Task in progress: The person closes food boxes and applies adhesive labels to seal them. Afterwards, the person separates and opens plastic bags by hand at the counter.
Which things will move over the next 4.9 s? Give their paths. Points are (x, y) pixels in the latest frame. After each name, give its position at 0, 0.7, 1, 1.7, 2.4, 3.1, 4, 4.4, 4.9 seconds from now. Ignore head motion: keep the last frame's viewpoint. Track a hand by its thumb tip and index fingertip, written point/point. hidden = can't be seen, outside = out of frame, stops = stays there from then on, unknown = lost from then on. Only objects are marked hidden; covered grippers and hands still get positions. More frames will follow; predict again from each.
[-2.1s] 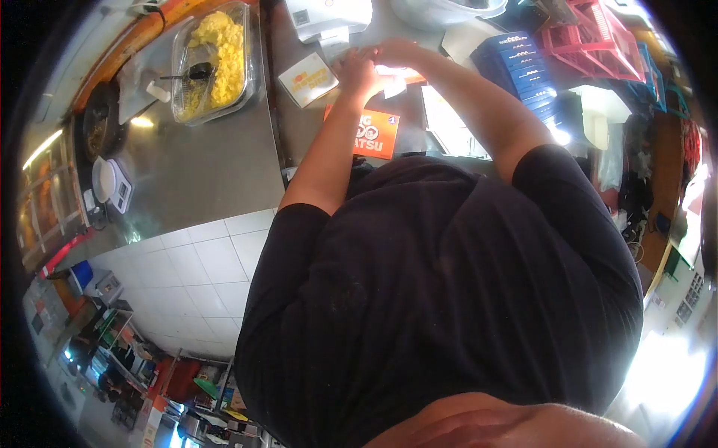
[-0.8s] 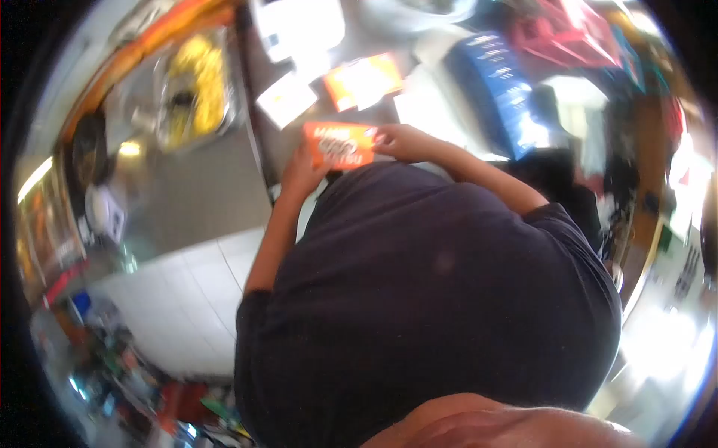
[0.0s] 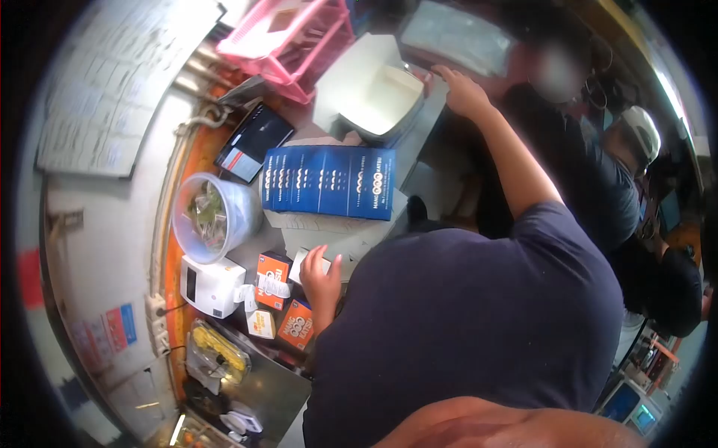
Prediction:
large clear plastic bag: hidden hidden hidden hidden hidden (461, 34) (465, 1) outside outside
clear plastic bag: (458, 39) (458, 39) (461, 36) (474, 19) (474, 16) (519, 15) (519, 15) (519, 15) hidden
left hand: (339, 259)/(324, 249) (347, 182)/(333, 179) (371, 150)/(369, 155) (501, 46)/(498, 32) (483, 56)/(477, 54) (459, 28)/(450, 30) outside outside outside
right hand: (438, 84)/(441, 83) (479, 55)/(476, 51) (483, 44)/(484, 41) (487, 14)/(489, 16) (510, 26)/(504, 13) (492, 42)/(492, 40) (466, 55)/(467, 45) (464, 16)/(471, 7) outside

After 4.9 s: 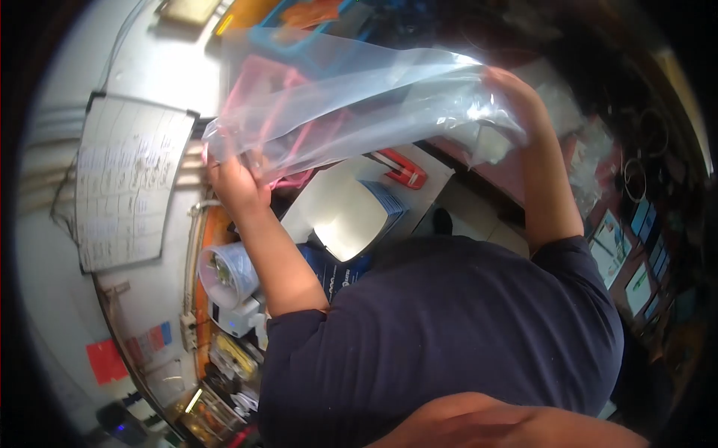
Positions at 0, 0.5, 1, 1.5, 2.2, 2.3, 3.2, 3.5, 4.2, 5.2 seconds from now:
large clear plastic bag: (359, 101) (302, 247) (288, 402) (291, 411) (267, 406) (279, 404) (307, 397) (251, 416) (274, 397) (283, 387)
left hand: (220, 129)/(235, 121) (254, 297)/(258, 287) (267, 398)/(275, 385) (276, 412)/(266, 403) (281, 421)/(271, 408) (280, 414)/(273, 403) (289, 397)/(278, 394) (248, 433)/(247, 429) (255, 411)/(254, 404) (266, 402)/(267, 401)
right hand: (494, 71)/(472, 71) (410, 126)/(398, 109) (273, 409)/(275, 403) (267, 405)/(273, 401) (261, 394)/(258, 392) (275, 395)/(264, 393) (289, 388)/(270, 385) (227, 393)/(222, 384) (259, 377)/(247, 362) (270, 357)/(265, 351)

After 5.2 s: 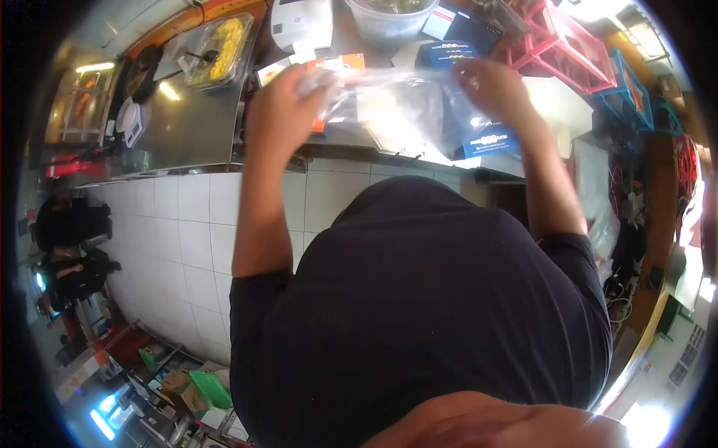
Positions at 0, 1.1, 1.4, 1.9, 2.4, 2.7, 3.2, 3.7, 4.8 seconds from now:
large clear plastic bag: (393, 106) (610, 189) (601, 177) (600, 184) (590, 178) (600, 169) (596, 174) (603, 178) hidden
left hand: (334, 84)/(312, 88) (599, 165)/(608, 163) (616, 181)/(619, 179) (597, 169)/(598, 163) (595, 155)/(595, 152) (604, 165)/(605, 164) (599, 169)/(597, 166) (588, 162)/(584, 156) (610, 197)/(615, 194)
right hand: (461, 76)/(455, 67) (615, 196)/(618, 186) (583, 175)/(585, 167) (594, 201)/(590, 204) (590, 180)/(585, 176) (598, 167)/(597, 163) (592, 165)/(593, 165) (610, 185)/(614, 179) (602, 231)/(601, 232)

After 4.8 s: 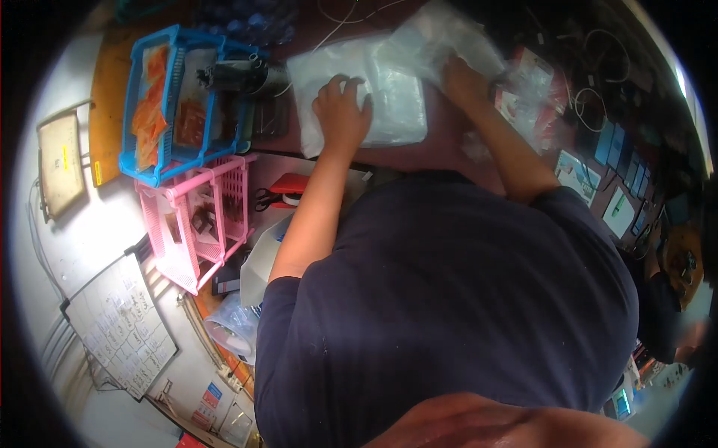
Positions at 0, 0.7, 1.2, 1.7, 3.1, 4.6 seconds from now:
clear plastic bag: (443, 45) (367, 92) (362, 97) (357, 98) (388, 72) (340, 80)
left hand: (367, 97)/(359, 81) (363, 126)/(355, 91) (360, 129)/(351, 90) (374, 115)/(348, 87) (372, 102)/(346, 78) (307, 95)/(329, 84)
right hand: (445, 67)/(448, 61) (386, 104)/(383, 98) (382, 116)/(385, 112) (378, 89)/(381, 84) (462, 17)/(439, 30) (315, 120)/(324, 110)

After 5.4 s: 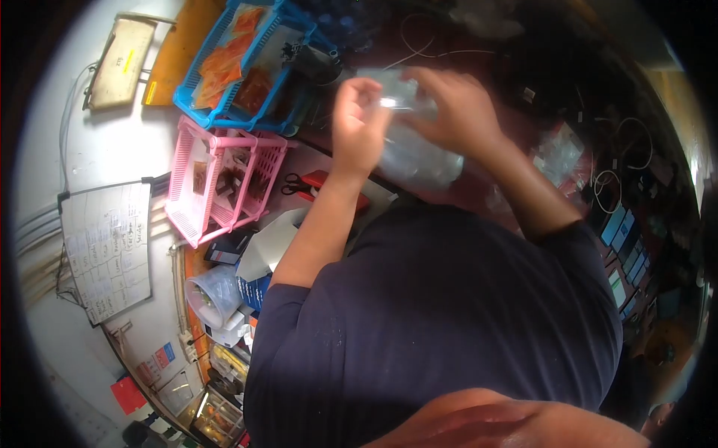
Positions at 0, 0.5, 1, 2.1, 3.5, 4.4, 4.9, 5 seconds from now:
clear plastic bag: (402, 118) (396, 84) (423, 100) (402, 109) (396, 137) (418, 125) (403, 137) (404, 121)
left hand: (384, 104)/(378, 88) (313, 95)/(301, 78) (380, 156)/(370, 128) (369, 106)/(371, 105) (370, 158)/(358, 138) (397, 92)/(401, 91) (380, 105)/(373, 97) (376, 113)/(363, 93)
right hand: (422, 103)/(416, 79) (480, 77)/(467, 66) (494, 35)/(493, 18) (424, 78)/(412, 76) (421, 26)/(423, 20) (405, 73)/(412, 89) (401, 104)/(393, 96) (417, 72)/(409, 69)

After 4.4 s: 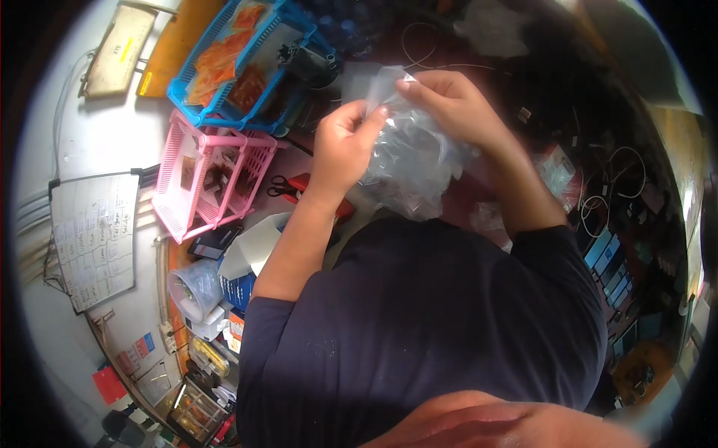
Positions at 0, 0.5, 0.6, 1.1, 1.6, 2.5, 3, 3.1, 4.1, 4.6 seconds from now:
clear plastic bag: (406, 146) (389, 155) (393, 139) (374, 133) (402, 114) (415, 139) (418, 144) (412, 147) (416, 146) (415, 141)
left hand: (387, 110)/(393, 108) (369, 123)/(363, 113) (364, 129)/(354, 107) (381, 138)/(367, 134) (410, 195)/(413, 179) (385, 166)/(377, 164) (370, 157)/(369, 155) (365, 160)/(362, 160) (371, 164)/(366, 163) (374, 161)/(370, 159)
right hand: (398, 92)/(404, 108) (391, 122)/(384, 112) (411, 90)/(404, 85) (393, 130)/(385, 117) (397, 101)/(397, 85) (417, 180)/(404, 157) (487, 45)/(492, 40) (485, 49)/(492, 47) (513, 12)/(512, 10) (545, 11)/(551, 8)

